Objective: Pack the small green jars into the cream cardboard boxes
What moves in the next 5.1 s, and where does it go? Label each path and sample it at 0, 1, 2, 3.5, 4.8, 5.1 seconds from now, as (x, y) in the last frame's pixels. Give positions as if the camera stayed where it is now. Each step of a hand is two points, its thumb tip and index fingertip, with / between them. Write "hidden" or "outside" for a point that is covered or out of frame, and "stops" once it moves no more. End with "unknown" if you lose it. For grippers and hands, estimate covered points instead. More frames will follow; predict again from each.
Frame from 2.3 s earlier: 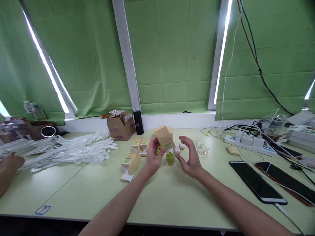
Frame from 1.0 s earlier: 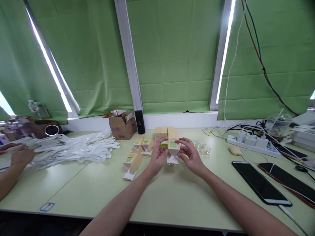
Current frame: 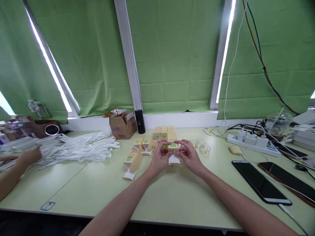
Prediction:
cream cardboard box with green label: (173, 148) (176, 146) (173, 144) (172, 143) (168, 140) (165, 140)
left hand: (173, 151)/(171, 145) (173, 159)/(174, 141) (173, 151)/(170, 141) (173, 150)/(170, 144) (167, 144)/(163, 141) (168, 144)/(164, 144)
right hand: (177, 151)/(175, 143) (180, 148)/(178, 140) (182, 148)/(176, 141) (177, 150)/(175, 142) (179, 156)/(177, 138) (176, 161)/(170, 146)

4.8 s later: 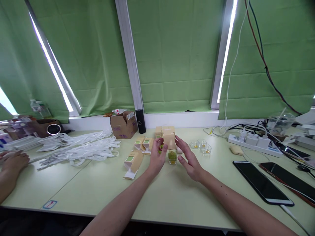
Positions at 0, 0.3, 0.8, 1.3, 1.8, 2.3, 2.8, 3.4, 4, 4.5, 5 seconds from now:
cream cardboard box with green label: (169, 140) (166, 140) (162, 143) (166, 149) (170, 155) (170, 156) (174, 159) (175, 160) stops
small clear jar with green lid: (172, 157) (172, 157) (172, 158) (180, 155) (180, 154) (183, 149) (181, 141) (179, 146) (176, 153) (175, 156) (175, 157)
left hand: (167, 144)/(164, 140) (169, 143)/(165, 143) (164, 149)/(160, 142) unknown
right hand: (179, 155)/(178, 138) (176, 161)/(171, 146) (176, 161)/(173, 150) (184, 160)/(180, 151) (184, 160)/(180, 152) (185, 152)/(184, 145) (183, 145)/(185, 138) (181, 149)/(181, 141) (179, 157)/(177, 152) (178, 153)/(175, 156) (178, 153)/(175, 155)

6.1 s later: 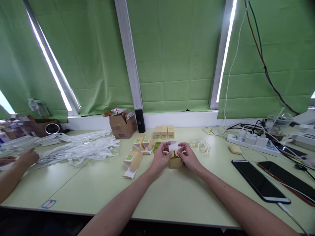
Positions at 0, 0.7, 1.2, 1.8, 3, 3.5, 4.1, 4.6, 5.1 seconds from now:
left hand: (172, 153)/(171, 145) (173, 154)/(169, 146) (172, 154)/(171, 152) (171, 155)/(172, 154) (170, 158)/(169, 161) (168, 151)/(170, 151) (166, 148)/(169, 149) (168, 150)/(169, 154) (165, 152)/(166, 155)
right hand: (177, 151)/(179, 147) (176, 152)/(178, 148) (180, 150)/(178, 149) (179, 154)/(178, 154) (181, 159)/(180, 161) (182, 160)/(179, 153) (182, 157)/(184, 151) (184, 155)/(185, 152) (186, 158)/(187, 158)

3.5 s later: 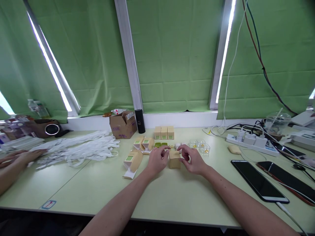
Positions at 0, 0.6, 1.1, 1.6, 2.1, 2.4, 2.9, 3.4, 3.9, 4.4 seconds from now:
cream cardboard box with green label: (175, 159) (174, 158) (175, 157) (176, 157) (176, 157) (176, 157) (181, 132) (178, 136) (178, 136) (177, 133)
left hand: (168, 151)/(170, 151) (166, 148)/(169, 150) (168, 150)/(169, 154) (165, 153)/(166, 156) (163, 149)/(163, 151) (162, 150)/(163, 147) (163, 151)/(164, 148) (164, 152)/(166, 149) stops
right hand: (182, 160)/(179, 153) (182, 157)/(184, 151) (184, 155)/(185, 152) (186, 159)/(187, 159) (186, 155)/(183, 151) (180, 161)/(176, 150) (184, 133)/(182, 127) (182, 137)/(180, 132) (181, 141)/(179, 138) (182, 138)/(179, 134)

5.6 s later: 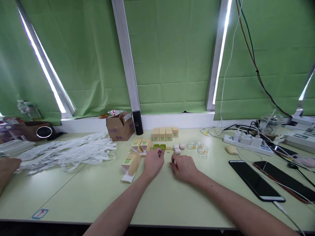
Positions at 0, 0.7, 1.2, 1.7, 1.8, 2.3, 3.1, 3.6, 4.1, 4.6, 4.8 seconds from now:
green square jar lid: hidden hidden (159, 153) (175, 151) (175, 151) (175, 149) (176, 148) (173, 151) (162, 145) stops
left hand: (163, 151)/(162, 156) (155, 152)/(156, 151) (154, 156)/(157, 159) (170, 155)/(174, 154) (168, 155)/(173, 149) (171, 152)/(172, 149) (171, 150)/(170, 146) (173, 156)/(175, 145) (166, 150)/(159, 141) stops
right hand: (173, 163)/(174, 162) (174, 166)/(173, 165) (175, 162)/(173, 159) (176, 156)/(174, 147) (176, 156)/(175, 147) (176, 155)/(177, 144) (176, 154)/(177, 146) (175, 154)/(175, 147) (178, 162)/(171, 158) (175, 158)/(169, 157) (175, 161)/(169, 162)

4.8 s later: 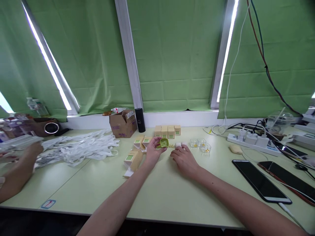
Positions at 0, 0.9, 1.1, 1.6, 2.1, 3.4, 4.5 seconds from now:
green square jar lid: (164, 143) (172, 149) (173, 149) (173, 150) (174, 152) (175, 152) (173, 149)
small gold ring: (171, 149) (178, 144) (179, 144) (176, 149) (175, 151) hidden hidden
left hand: (167, 148)/(161, 140) (172, 155)/(170, 145) (173, 155)/(171, 146) (174, 156)/(172, 147) (175, 157)/(174, 148) (176, 157)/(176, 147) (174, 153)/(173, 144)
right hand: (176, 159)/(171, 159) (180, 144)/(177, 146) (181, 143)/(179, 147) (177, 151)/(176, 149) (179, 152)/(174, 152) (180, 150)/(177, 153) (180, 155)/(174, 144)

